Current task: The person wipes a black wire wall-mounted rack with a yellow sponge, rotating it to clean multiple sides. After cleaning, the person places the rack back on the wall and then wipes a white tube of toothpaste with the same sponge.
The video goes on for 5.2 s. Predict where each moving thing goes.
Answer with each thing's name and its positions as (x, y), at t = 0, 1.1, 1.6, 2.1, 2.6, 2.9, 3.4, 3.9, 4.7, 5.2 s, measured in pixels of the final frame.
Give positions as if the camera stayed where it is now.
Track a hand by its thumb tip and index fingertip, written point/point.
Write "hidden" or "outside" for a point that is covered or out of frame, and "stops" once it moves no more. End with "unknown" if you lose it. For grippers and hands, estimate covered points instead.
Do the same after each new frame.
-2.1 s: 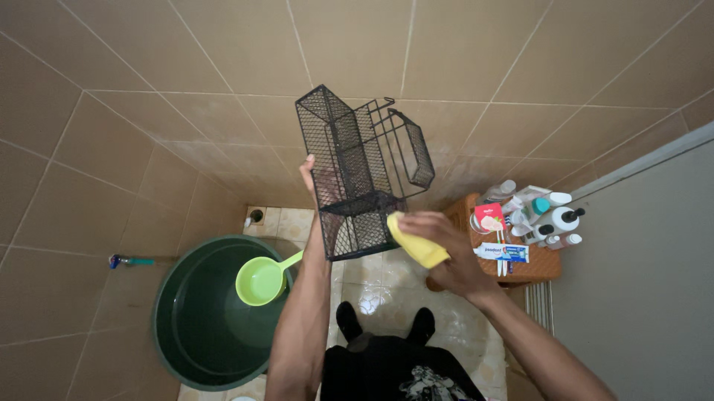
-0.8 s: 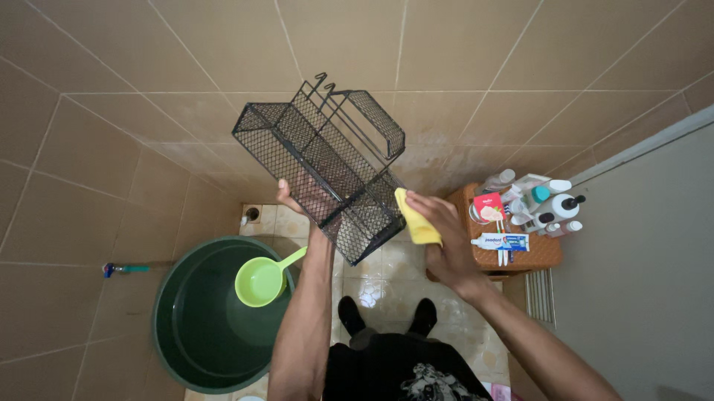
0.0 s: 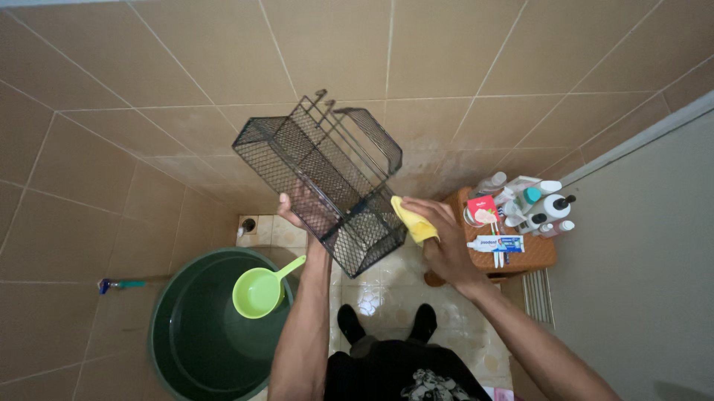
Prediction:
black wire mesh rack: (324, 187) (339, 169) (335, 162) (333, 160) (335, 159) (345, 162) (377, 191) (382, 204) (385, 208) (386, 214)
yellow sponge cloth: (414, 221) (416, 230) (428, 209) (429, 215) (424, 220) (420, 211) (424, 180) (412, 201) (416, 188) (423, 180)
left hand: (281, 198)/(309, 172) (328, 177)/(305, 160) (323, 167)/(303, 162) (317, 165)/(299, 167) (323, 164)/(299, 164) (341, 162)/(306, 159) (372, 176)/(347, 160) (368, 182)/(360, 170) (370, 179)/(365, 169) (372, 187)/(368, 172)
right hand: (429, 234)/(405, 204) (426, 260)/(396, 230) (434, 235)/(414, 207) (430, 244)/(411, 216) (423, 248)/(406, 217) (438, 234)/(410, 204) (440, 193)/(408, 175) (420, 225)/(392, 211) (418, 208)/(396, 190) (422, 206)/(408, 182)

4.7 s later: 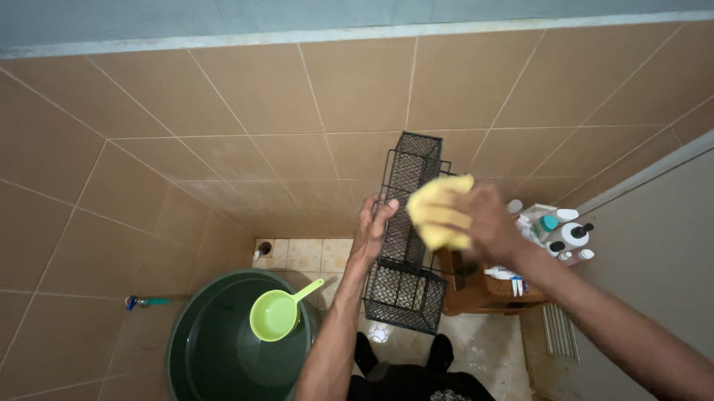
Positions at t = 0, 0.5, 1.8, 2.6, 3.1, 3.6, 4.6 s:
black wire mesh rack: (406, 232) (407, 237) (407, 247) (408, 240) (405, 233) (403, 237) (404, 226)
yellow sponge cloth: (440, 212) (446, 204) (432, 206) (440, 251) (432, 264) (425, 258) (417, 273)
left hand: (393, 204)/(386, 195) (395, 211)/(389, 198) (406, 224)/(386, 205) (397, 217)/(385, 205) (387, 209)/(388, 206) (383, 207)/(392, 207) (390, 202)/(378, 201)
right hand: (441, 230)/(422, 212) (444, 229)/(432, 205) (442, 226)/(422, 198) (450, 265)/(432, 241) (442, 305)/(419, 271) (444, 296)/(417, 267) (437, 298)/(402, 273)

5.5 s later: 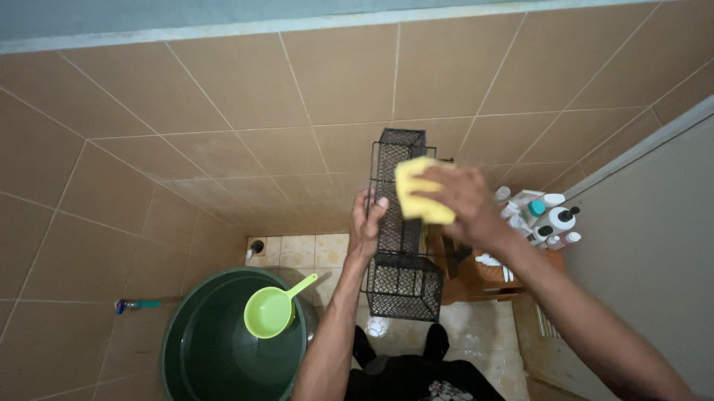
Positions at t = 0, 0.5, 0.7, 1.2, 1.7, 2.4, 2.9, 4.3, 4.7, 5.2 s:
black wire mesh rack: (400, 225) (401, 228) (401, 232) (403, 232) (402, 234) (400, 240) (401, 240) (401, 227) (401, 217) (397, 208)
yellow sponge cloth: (423, 190) (427, 201) (428, 212) (431, 229) (434, 231) (443, 199) (447, 193) (426, 213) (484, 161) (454, 197)
left hand: (383, 202)/(377, 190) (384, 204)/(378, 191) (387, 209)/(380, 195) (394, 215)/(380, 194) (391, 215)/(378, 193) (391, 221)/(378, 198) (393, 223)/(378, 198) (405, 231)/(371, 188) (397, 246)/(368, 191) (392, 244)/(364, 185)
right hand: (419, 218)/(409, 193) (430, 224)/(418, 206) (434, 237)/(415, 222) (438, 257)/(416, 237) (448, 267)/(425, 250) (445, 218)/(435, 196) (446, 216)/(438, 193) (427, 247)/(417, 222) (498, 175)/(482, 151) (480, 208)/(443, 193)

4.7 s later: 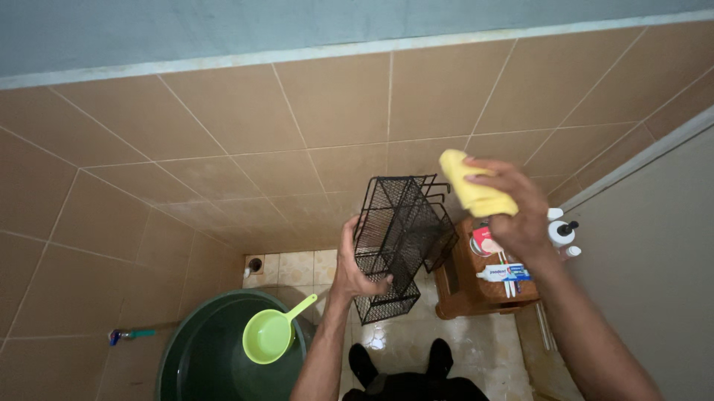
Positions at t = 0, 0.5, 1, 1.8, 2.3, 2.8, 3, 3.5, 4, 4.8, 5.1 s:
black wire mesh rack: (395, 241) (390, 232) (388, 230) (427, 232) (422, 240) (406, 233) (402, 229) (410, 237) (418, 247) (418, 253) (414, 255)
yellow sponge cloth: (474, 187) (446, 224) (454, 200) (470, 184) (468, 188) (429, 225) (424, 208) (401, 222) (413, 223) (403, 224) (408, 208)
left hand: (392, 271)/(360, 215) (387, 269)/(356, 209) (392, 258)/(351, 204) (408, 240)/(383, 214) (408, 243)/(376, 204) (403, 235)/(355, 195) (403, 235)/(349, 198) (404, 240)/(360, 196) (408, 242)/(371, 201) (408, 244)/(377, 203) (407, 250)/(373, 206)
right hand: (490, 200)/(471, 178) (473, 234)/(434, 220) (470, 206)/(450, 185) (457, 198)/(480, 168) (459, 193)/(473, 174) (440, 229)/(430, 199) (431, 223)/(430, 187) (403, 233)/(394, 214) (416, 227)/(415, 203) (422, 239)/(397, 216) (433, 231)/(404, 203)

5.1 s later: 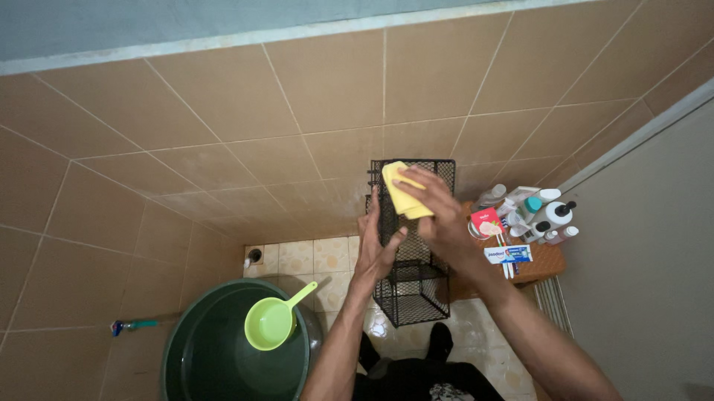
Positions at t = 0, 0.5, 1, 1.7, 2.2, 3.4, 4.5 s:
black wire mesh rack: (413, 238) (404, 239) (400, 236) (410, 260) (445, 269) (485, 269) (423, 282)
yellow sponge cloth: (405, 190) (409, 182) (409, 202) (522, 256) (551, 282) (536, 253) (536, 253)
left hand: (405, 233)/(371, 192) (406, 234)/(360, 192) (401, 233)/(358, 191) (393, 250)/(380, 214) (425, 261)/(418, 232) (469, 264)/(467, 248) (406, 251)/(406, 234)
right hand: (430, 212)/(400, 185) (425, 211)/(412, 164) (422, 211)/(412, 180) (540, 263)/(546, 246) (561, 293)/(568, 292) (556, 289)/(557, 287) (452, 231)/(474, 199)

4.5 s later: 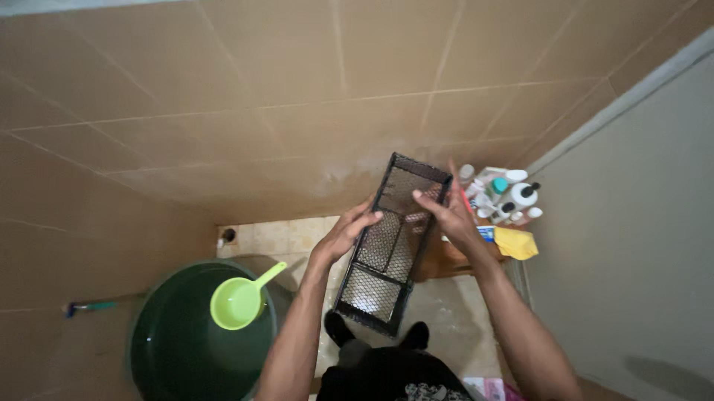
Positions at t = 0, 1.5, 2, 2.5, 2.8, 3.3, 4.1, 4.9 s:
black wire mesh rack: (393, 243) (338, 125) (304, 86) (219, 1) outside outside outside outside
left hand: (376, 213)/(378, 199) (265, 148)/(259, 120) (212, 101)/(226, 83) (95, 35)/outside outside outside outside outside
right hand: (419, 193)/(442, 165) (420, 89)/(422, 59) (388, 84)/(392, 34) outside outside outside outside outside

